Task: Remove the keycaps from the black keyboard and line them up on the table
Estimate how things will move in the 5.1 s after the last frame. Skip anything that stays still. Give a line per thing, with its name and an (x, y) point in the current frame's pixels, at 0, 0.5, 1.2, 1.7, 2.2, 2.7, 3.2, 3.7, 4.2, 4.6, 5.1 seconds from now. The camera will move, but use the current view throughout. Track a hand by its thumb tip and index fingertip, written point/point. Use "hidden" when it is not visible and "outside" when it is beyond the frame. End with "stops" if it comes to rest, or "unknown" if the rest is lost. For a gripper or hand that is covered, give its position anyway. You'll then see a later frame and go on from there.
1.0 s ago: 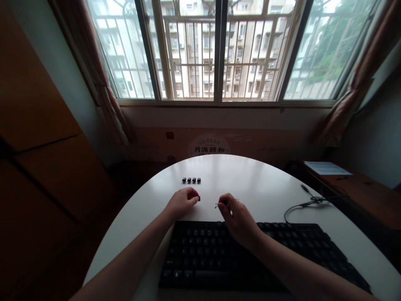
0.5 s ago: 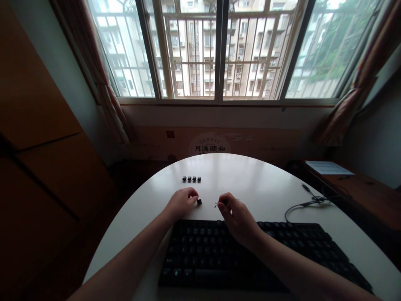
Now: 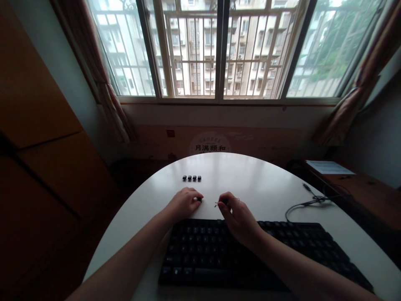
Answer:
wire keycap puller: (226, 201) (226, 201) (225, 202) (224, 200) (224, 201) (224, 201) (224, 202) (227, 198) (235, 193) (240, 183) (267, 171)
black keycap: (199, 199) (199, 199) (208, 179) (206, 176) (205, 177) stops
left hand: (199, 202)/(204, 200) (197, 200)/(201, 200) (207, 181)/(209, 182) (205, 179)/(206, 171) (204, 180)/(205, 177) (204, 180)/(205, 177) (204, 180)/(205, 175) (194, 138)/(190, 124) (212, 210)/(215, 206) (217, 216)/(218, 221) (214, 217)/(216, 224)
right hand: (220, 204)/(220, 205) (220, 204)/(219, 205) (219, 204)/(218, 204) (219, 204)/(219, 205) (220, 203)/(219, 205) (219, 203)/(219, 205) (219, 203)/(219, 205) (223, 197)/(222, 201) (237, 184)/(234, 190) (240, 174)/(238, 183) (268, 159)/(264, 170)

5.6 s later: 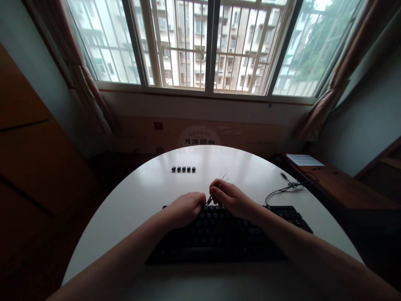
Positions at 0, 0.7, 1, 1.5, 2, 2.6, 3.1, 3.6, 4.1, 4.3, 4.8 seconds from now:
wire keycap puller: (215, 191) (212, 194) (212, 196) (211, 199) (212, 199) (217, 194) (218, 191) (221, 184) stops
black keycap: hidden hidden hidden hidden (200, 210) (201, 199) (195, 191) (190, 190) (185, 176) (191, 162) (203, 163)
left hand: (202, 204)/(204, 209) (199, 206)/(200, 211) (199, 207)/(199, 212) (199, 209)/(205, 210) (198, 208)/(202, 211) (203, 197)/(208, 198) (196, 194)/(199, 183) (191, 195)/(192, 191) (183, 177)/(184, 180) (192, 164)/(191, 163) (202, 167)/(203, 164)
right hand: (211, 190)/(211, 196) (209, 193)/(209, 198) (210, 194)/(209, 200) (206, 201)/(206, 205) (207, 202)/(207, 205) (214, 194)/(211, 197) (215, 192)/(213, 194) (219, 180)/(219, 184) stops

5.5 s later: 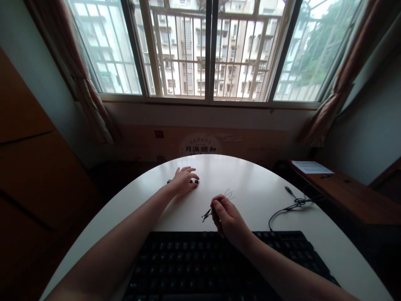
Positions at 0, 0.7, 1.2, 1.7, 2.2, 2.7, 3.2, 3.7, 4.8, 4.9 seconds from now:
wire keycap puller: (215, 207) (215, 208) (215, 208) (216, 215) (212, 221) (207, 227) (219, 213) (222, 208) stops
black keycap: hidden hidden hidden hidden (204, 239) (205, 231) (207, 224) (207, 210) (200, 201) (200, 201)
left hand: (196, 185)/(199, 181) (196, 185)/(197, 182) (193, 157)/(194, 153) (195, 193)/(200, 193) (205, 217)/(203, 222) (207, 218)/(202, 223) (205, 205)/(206, 214) (209, 211)/(211, 205) (204, 202)/(205, 198) (203, 201)/(206, 199)
right hand: (213, 201)/(213, 207) (212, 201)/(213, 207) (214, 200)/(214, 206) (215, 203)/(214, 214) (208, 217)/(209, 224) (200, 237)/(201, 237) (219, 208)/(218, 214) (217, 210)/(215, 210) (219, 201)/(218, 204) (219, 200)/(219, 204)

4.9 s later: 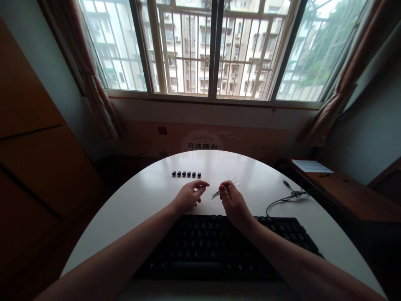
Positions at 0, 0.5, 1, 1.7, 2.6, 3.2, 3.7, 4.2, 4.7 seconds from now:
wire keycap puller: (223, 191) (222, 190) (221, 191) (219, 193) (219, 193) (226, 190) (224, 202) (224, 204) (221, 209)
black keycap: (204, 187) (201, 182) (206, 172) (205, 172) stops
left hand: (206, 189)/(209, 187) (204, 186)/(202, 181) (205, 175)/(207, 174) (204, 176)/(206, 174) (188, 126)/(196, 128) (209, 203)/(214, 204) (209, 214)/(218, 219) (212, 210)/(219, 211) (213, 211)/(218, 214)
right hand: (221, 186)/(220, 190) (221, 186)/(219, 191) (219, 187)/(217, 191) (217, 188)/(216, 194) (217, 187)/(217, 195) (226, 180)/(225, 190) (222, 197)/(221, 204) (221, 201)/(220, 207) (216, 213)/(216, 214)

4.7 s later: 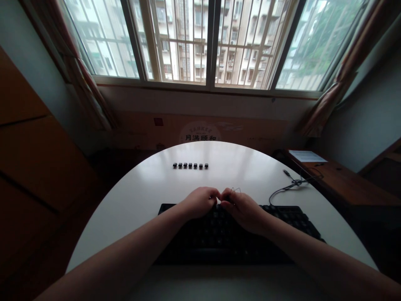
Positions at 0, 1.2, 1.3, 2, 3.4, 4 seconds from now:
wire keycap puller: (227, 199) (235, 194) (235, 194) (236, 191) (235, 186) (235, 186)
black keycap: hidden (220, 196) (220, 196) (213, 189) (212, 163) (210, 164)
left hand: (217, 201)/(222, 204) (223, 194)/(224, 193) (222, 194)/(224, 192) (214, 189)/(213, 187) (212, 165)/(214, 164) (210, 167)/(212, 165)
right hand: (222, 203)/(222, 204) (229, 196)/(229, 196) (229, 196)/(228, 196) (230, 192)/(230, 193) (231, 185)/(230, 189) (230, 186)/(230, 189)

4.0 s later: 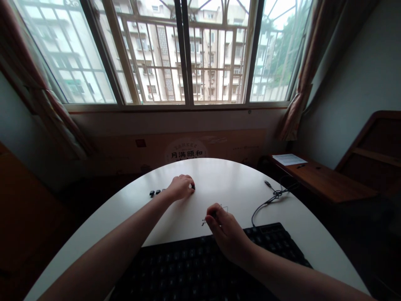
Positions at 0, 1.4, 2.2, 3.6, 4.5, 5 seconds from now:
wire keycap puller: (212, 217) (212, 225) (209, 230) (214, 233) (218, 216) (218, 213)
black keycap: hidden (205, 238) hidden (200, 225) (196, 216) (183, 190)
left hand: (192, 191)/(195, 188) (197, 230)/(201, 234) (198, 231)/(200, 237) (202, 228)/(203, 217) (199, 218)/(198, 217) (186, 192)/(183, 189)
right hand: (206, 218)/(208, 221) (211, 220)/(211, 226) (203, 239)/(205, 238) (207, 237)/(207, 236) (210, 219)/(212, 219) (212, 214)/(213, 216)

